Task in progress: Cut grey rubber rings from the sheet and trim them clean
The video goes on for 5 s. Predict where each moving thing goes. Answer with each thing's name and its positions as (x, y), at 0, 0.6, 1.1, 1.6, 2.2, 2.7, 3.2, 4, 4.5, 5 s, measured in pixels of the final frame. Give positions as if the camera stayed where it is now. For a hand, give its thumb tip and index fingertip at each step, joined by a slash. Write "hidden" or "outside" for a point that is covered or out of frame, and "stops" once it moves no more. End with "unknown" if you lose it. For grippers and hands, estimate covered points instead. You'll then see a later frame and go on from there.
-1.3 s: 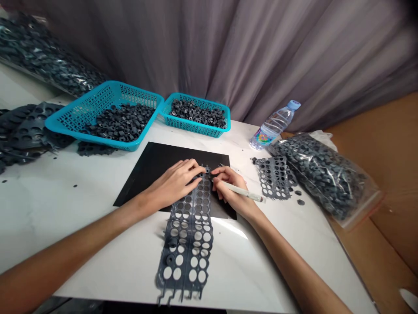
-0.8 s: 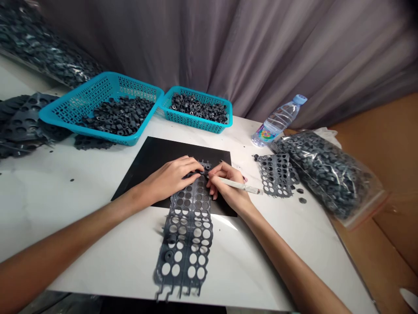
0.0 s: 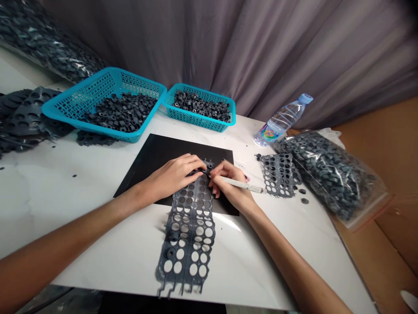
white craft knife: (238, 184) (238, 186) (237, 189) (246, 189) (243, 188) (243, 188) (242, 188) (245, 182) stops
small grey rubber ring: (205, 171) (205, 171) (207, 174) (208, 177) (211, 181) (189, 149) hidden hidden hidden hidden
left hand: (202, 173)/(207, 171) (203, 173)/(208, 169) (198, 150)/(202, 155) (210, 172)/(220, 176) (212, 176)/(222, 178) (190, 151)/(191, 147) (130, 111)/(131, 103) (207, 169)/(216, 169) (207, 169)/(216, 168) (211, 169)/(219, 167)
right hand: (211, 176)/(214, 175) (210, 177)/(214, 178) (210, 178)/(214, 181) (216, 171)/(219, 175) (215, 173)/(218, 176) (215, 174)/(217, 175) (215, 171)/(217, 176) (220, 173)/(220, 172) stops

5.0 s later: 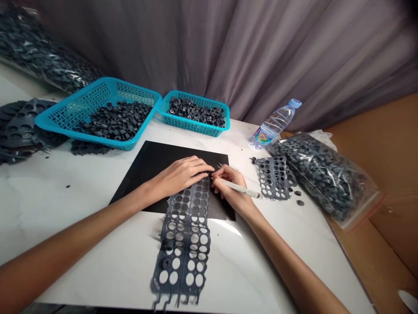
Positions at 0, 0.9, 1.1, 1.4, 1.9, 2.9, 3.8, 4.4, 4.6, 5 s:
small grey rubber ring: (210, 174) (194, 141) (192, 157) (202, 169) (204, 173) hidden hidden hidden hidden hidden
left hand: (206, 175)/(215, 172) (196, 141)/(198, 143) (193, 151)/(196, 152) (202, 164)/(209, 165) (204, 167)/(212, 169) (134, 111)/(132, 110) (197, 174)/(206, 172) (196, 174)/(205, 173) (197, 172)/(207, 173) (201, 172)/(206, 175)
right hand: (214, 179)/(215, 179) (214, 180)/(215, 181) (216, 178)/(215, 178) (217, 173)/(218, 176) (216, 173)/(216, 176) (215, 173)/(216, 176) (209, 174)/(209, 176) (208, 173)/(209, 176) (208, 174)/(209, 176) (209, 178)/(209, 179)

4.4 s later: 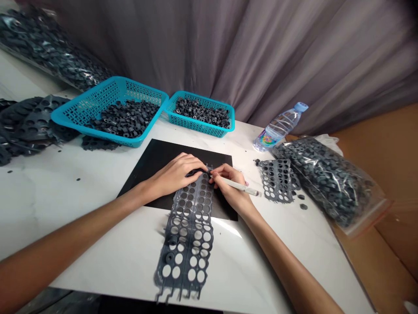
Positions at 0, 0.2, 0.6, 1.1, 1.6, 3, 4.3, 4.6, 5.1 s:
perforated grey rubber sheet: (189, 224) (189, 224) (189, 224) (189, 224) (189, 224) (282, 183) (295, 170) stops
white craft knife: (237, 186) (237, 186) (235, 188) (234, 191) (228, 203) (313, 153) (243, 169) (235, 171) (236, 172)
pink thread snips: hidden hidden (246, 178) (246, 178) (246, 178) (246, 178) (239, 171) hidden hidden
small grey rubber ring: (207, 171) (207, 171) (208, 171) (210, 171) (213, 171) (202, 168) (182, 134) hidden hidden
left hand: (200, 173)/(209, 172) (202, 171)/(211, 172) (205, 171)/(210, 174) (204, 154)/(205, 154) (212, 167)/(220, 169) (202, 161)/(208, 166) (181, 129)/(189, 135) (125, 100)/(124, 96) (161, 129)/(157, 124)
right hand: (212, 173)/(213, 176) (212, 173)/(213, 176) (213, 177)/(213, 179) (215, 175)/(214, 177) (227, 172)/(220, 178) (300, 158)/(303, 167) (244, 170)/(245, 167) (233, 173)/(235, 169) (240, 172)/(238, 170)

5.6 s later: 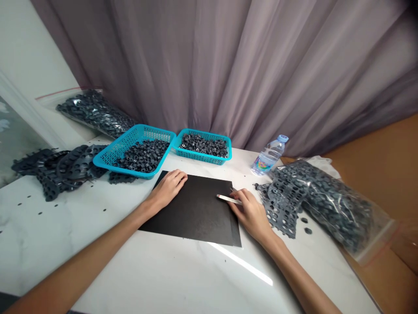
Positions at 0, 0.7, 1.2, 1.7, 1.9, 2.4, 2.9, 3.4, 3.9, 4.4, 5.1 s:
white craft knife: (230, 200) (239, 192) (240, 190) (239, 190) (239, 190) hidden hidden hidden hidden hidden hidden
large turquoise basket of rings: (137, 151) (137, 149) (143, 154) (152, 160) (156, 163) (187, 188) (191, 190) (190, 183) (190, 187) (192, 197) (189, 205)
left hand: (185, 178)/(187, 181) (167, 165)/(157, 165) (176, 175)/(177, 174) unknown
right hand: (232, 201)/(231, 197) (244, 195)/(242, 192) (243, 194)/(242, 192) (243, 194)/(241, 191) (243, 194)/(241, 191) (242, 194)/(241, 190) (244, 197)/(243, 198) (246, 198)/(246, 201) (242, 191)/(246, 201) (241, 191)/(245, 200) (235, 192)/(239, 191)

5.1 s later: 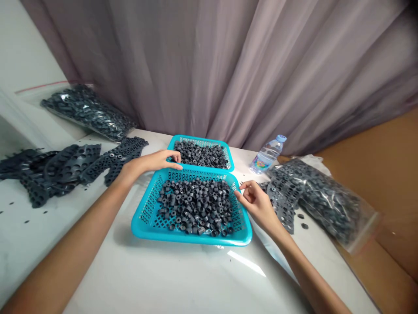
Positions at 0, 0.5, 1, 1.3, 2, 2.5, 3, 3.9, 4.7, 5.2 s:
handful of grey rubber rings: hidden hidden hidden hidden hidden (190, 152) (185, 154) (184, 165) hidden hidden
left hand: (182, 168)/(179, 165) (184, 167)/(180, 164) (185, 167)/(181, 164) (185, 166)/(181, 161) (191, 158)/(188, 155) (183, 136)/(195, 151) (185, 144)/(193, 144) (195, 151)/(191, 156) (187, 145)/(179, 154) (198, 169)/(194, 176)
right hand: (237, 192)/(241, 191) (206, 158)/(206, 151) (207, 154)/(208, 148) (204, 157)/(204, 151) (206, 149)/(206, 144) (190, 146)/(188, 146) (183, 156)/(179, 153) (186, 158)/(186, 154) (192, 178)/(192, 180) (206, 179)/(207, 183)

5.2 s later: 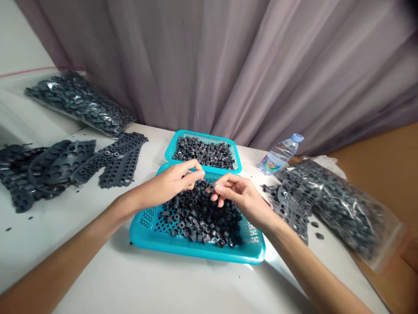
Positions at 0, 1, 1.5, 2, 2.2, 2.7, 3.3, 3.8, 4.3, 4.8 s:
handful of grey rubber rings: hidden (192, 188) (193, 198) (193, 197) (194, 197) (188, 192) hidden hidden (185, 196) (185, 200)
left hand: (205, 173)/(201, 181) (205, 189)/(203, 196) (209, 190)/(202, 202) (208, 191)/(203, 203) (208, 192)/(204, 203) (205, 186)/(201, 200) (201, 184)/(192, 198) (203, 187)/(195, 201) (200, 178)/(191, 197) (198, 174)/(196, 202)
right hand: (215, 185)/(215, 190) (212, 188)/(209, 184) (208, 199)/(206, 192) (218, 185)/(221, 190) (230, 174)/(238, 186) (229, 173)/(243, 188) (227, 171)/(237, 188) (227, 173)/(236, 190) (224, 175)/(242, 195) (192, 209)/(204, 208)

